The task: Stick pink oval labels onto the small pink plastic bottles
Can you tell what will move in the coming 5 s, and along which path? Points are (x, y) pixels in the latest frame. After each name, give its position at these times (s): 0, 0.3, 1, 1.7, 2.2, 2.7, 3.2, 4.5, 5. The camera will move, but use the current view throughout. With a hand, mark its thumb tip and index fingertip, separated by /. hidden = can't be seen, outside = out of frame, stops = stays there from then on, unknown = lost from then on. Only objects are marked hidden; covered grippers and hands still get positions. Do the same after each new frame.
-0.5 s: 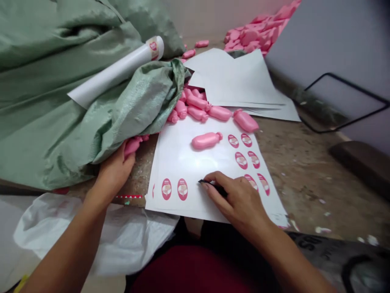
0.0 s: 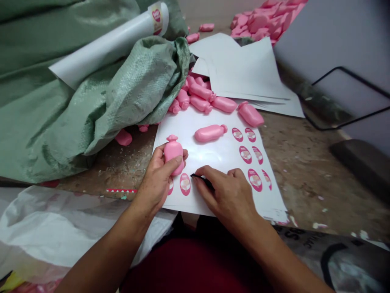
small pink plastic bottle: (174, 155) (173, 156) (172, 156) (211, 189) (208, 189) (210, 192) (206, 192) hidden hidden
small pink plastic bottle: (123, 137) (123, 137) (123, 137) (123, 137) (123, 137) (123, 137) (123, 137) (122, 136) (171, 158)
thin black tweezers: (203, 180) (201, 179) (221, 181) hidden hidden hidden (237, 177) (205, 180) (201, 182)
pink oval label: (185, 184) (185, 184) (187, 182) (200, 188) (199, 187) (200, 189) (195, 184) hidden hidden
white label backing sheet: (210, 159) (210, 159) (210, 159) (210, 159) (210, 159) (210, 159) (210, 159) (217, 157) (218, 156)
left hand: (182, 155)/(174, 144) (182, 157)/(175, 146) (176, 151)/(171, 143) (182, 154)/(201, 159) (183, 159)/(200, 158) (191, 164)/(201, 160) (214, 201)/(203, 168) (132, 140)/(134, 126) (182, 157)/(174, 143)
right hand: (196, 176)/(196, 178) (194, 175)/(195, 178) (194, 176)/(207, 184) (206, 177)/(207, 186) (204, 175)/(205, 185) (204, 175)/(207, 186) (218, 170)/(217, 174) (195, 179)/(194, 180) (194, 177)/(193, 179)

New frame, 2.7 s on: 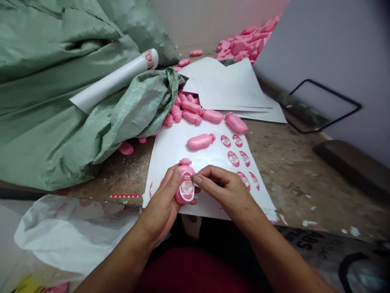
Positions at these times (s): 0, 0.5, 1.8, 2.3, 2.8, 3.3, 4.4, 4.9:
small pink plastic bottle: (126, 148) (126, 148) (126, 147) (166, 164) (167, 164) (167, 164) (178, 182) (178, 182)
thin black tweezers: hidden (220, 177) (198, 183) (194, 184) (194, 185) (194, 187) hidden hidden
pink oval label: (163, 187) (163, 187) (163, 187) (163, 187) (163, 187) (175, 189) (181, 187) (181, 187)
left hand: (179, 167)/(190, 164) (199, 197)/(192, 171) (133, 150)/(135, 138) (175, 162)/(169, 151) (175, 162)/(171, 153) (174, 162)/(170, 153) (164, 160)/(185, 164) (188, 179)/(186, 165)
right hand: (191, 176)/(195, 186) (204, 172)/(205, 176) (189, 182)/(188, 184) (187, 180)/(187, 183) (187, 181)/(187, 183) (183, 183)/(189, 186) (187, 177)/(190, 185) (189, 176)/(193, 182)

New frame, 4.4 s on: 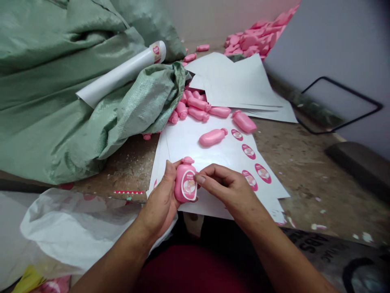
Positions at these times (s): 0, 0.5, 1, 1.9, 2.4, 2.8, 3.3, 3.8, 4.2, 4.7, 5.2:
small pink plastic bottle: (185, 181) (186, 181) (178, 190) hidden hidden hidden hidden hidden hidden hidden hidden
small pink plastic bottle: (213, 138) (213, 138) (213, 138) (212, 138) (218, 156) (223, 157) (223, 158) (222, 157) (222, 158) (239, 172) (239, 177)
thin black tweezers: hidden hidden (231, 176) (245, 183) (251, 187) (252, 187) (253, 188) (255, 187) (252, 186) hidden hidden
pink oval label: (189, 186) (189, 186) (178, 191) hidden hidden hidden hidden hidden hidden hidden hidden
pink oval label: (250, 180) (250, 180) (250, 180) (250, 180) (250, 180) (250, 180) (250, 180) (250, 180) (245, 184) (284, 181) (261, 181)
left hand: (171, 157)/(192, 162) (196, 177)/(192, 163) (172, 176)/(178, 172) (201, 145)/(209, 141) (229, 159)/(223, 155) (228, 153)/(225, 158) (229, 156)/(226, 159) (228, 154)/(224, 158) (228, 153)/(223, 154) (234, 154)/(238, 157) (222, 151)/(241, 163)
right hand: (194, 175)/(197, 183) (196, 174)/(199, 181) (215, 171)/(217, 177) (262, 171)/(257, 181) (241, 181)/(240, 183) (245, 181)/(241, 184) (246, 180)/(242, 185) (242, 180)/(239, 182) (237, 180)/(247, 189) (256, 175)/(254, 185) (240, 175)/(242, 187)

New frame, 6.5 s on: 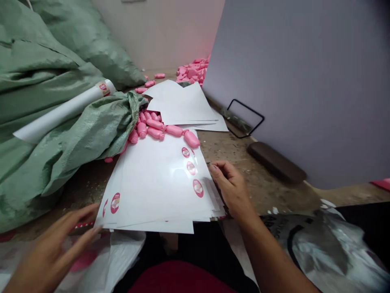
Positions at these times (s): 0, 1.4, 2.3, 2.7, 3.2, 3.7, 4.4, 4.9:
small pink plastic bottle: (191, 139) (167, 180) (170, 179) (172, 180) (169, 179) (170, 179) (171, 179) (175, 180)
left hand: (110, 221)/(112, 199) (178, 172)/(173, 165) (178, 172)/(176, 165) (180, 172)/(179, 166) (176, 171)/(175, 166) (178, 172)/(176, 166) (178, 172)/(176, 167) (184, 174)/(181, 167)
right hand: (210, 165)/(209, 169) (199, 186)/(196, 188) (199, 184)/(198, 187) (197, 185)/(196, 189) stops

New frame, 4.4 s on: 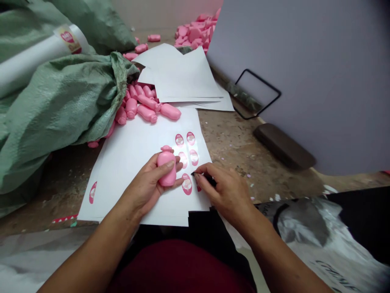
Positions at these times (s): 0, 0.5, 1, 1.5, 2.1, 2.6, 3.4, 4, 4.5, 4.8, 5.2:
small pink plastic bottle: (166, 167) (172, 168) (170, 168) (183, 233) (182, 229) (181, 228) (154, 209) (161, 219) (163, 210) stops
thin black tweezers: (206, 177) (204, 179) (207, 177) (204, 205) (198, 203) (199, 203) (210, 196) hidden hidden hidden hidden
pink oval label: (186, 184) (186, 184) (186, 184) (186, 184) (186, 184) (186, 184) (184, 178) (193, 185) (172, 219) (171, 213) (170, 213)
left hand: (175, 161)/(172, 154) (183, 163)/(179, 155) (179, 161)/(175, 154) (173, 232)/(197, 218) (171, 224)/(191, 213) (171, 224)/(190, 213) (163, 208)/(166, 188) (174, 215)/(175, 195) (151, 184)/(171, 183) (152, 185)/(171, 184) (155, 186)/(172, 184)
right hand: (198, 174)/(196, 178) (198, 176)/(195, 178) (198, 176)/(195, 175) (201, 202)/(195, 203) (199, 200)/(195, 203) (197, 200)/(192, 200) (209, 196)/(200, 191) (202, 188)/(208, 191) (177, 218)/(179, 222) (175, 214)/(179, 216) (173, 213)/(178, 216)

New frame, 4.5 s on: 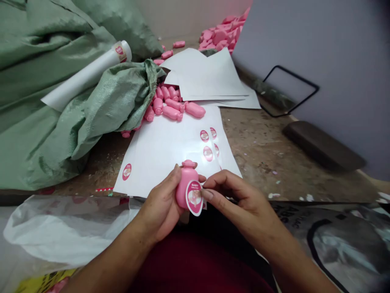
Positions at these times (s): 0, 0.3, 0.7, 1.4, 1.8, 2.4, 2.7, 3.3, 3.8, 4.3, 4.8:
small pink plastic bottle: (188, 186) (189, 186) (189, 186) (189, 183) (186, 183) (179, 177) (181, 183) (171, 186) (162, 198) (106, 216) hidden
thin black tweezers: hidden hidden hidden hidden hidden (223, 185) (223, 185) (201, 203) (182, 218) (217, 181) (181, 175)
pink oval label: (194, 198) (193, 193) (192, 193) (192, 193) (187, 193) (179, 175) (182, 183) (175, 186) (167, 198) hidden hidden
left hand: (178, 164)/(195, 166) (179, 165)/(195, 166) (181, 166)/(196, 167) (197, 173)/(196, 168) (193, 170)/(189, 167) (192, 186)/(186, 164) (182, 174)/(189, 168) (171, 175)/(179, 170) (164, 182)/(173, 178) (106, 209)/(112, 194) (114, 179)/(119, 170)
right hand: (202, 191)/(203, 195) (200, 187)/(202, 191) (198, 186)/(202, 191) (200, 185)/(199, 188) (199, 190)/(189, 183) (214, 185)/(207, 178) (213, 185)/(203, 178) (187, 207)/(174, 188) (185, 212)/(169, 186) (207, 180)/(202, 164) (176, 174)/(170, 173)

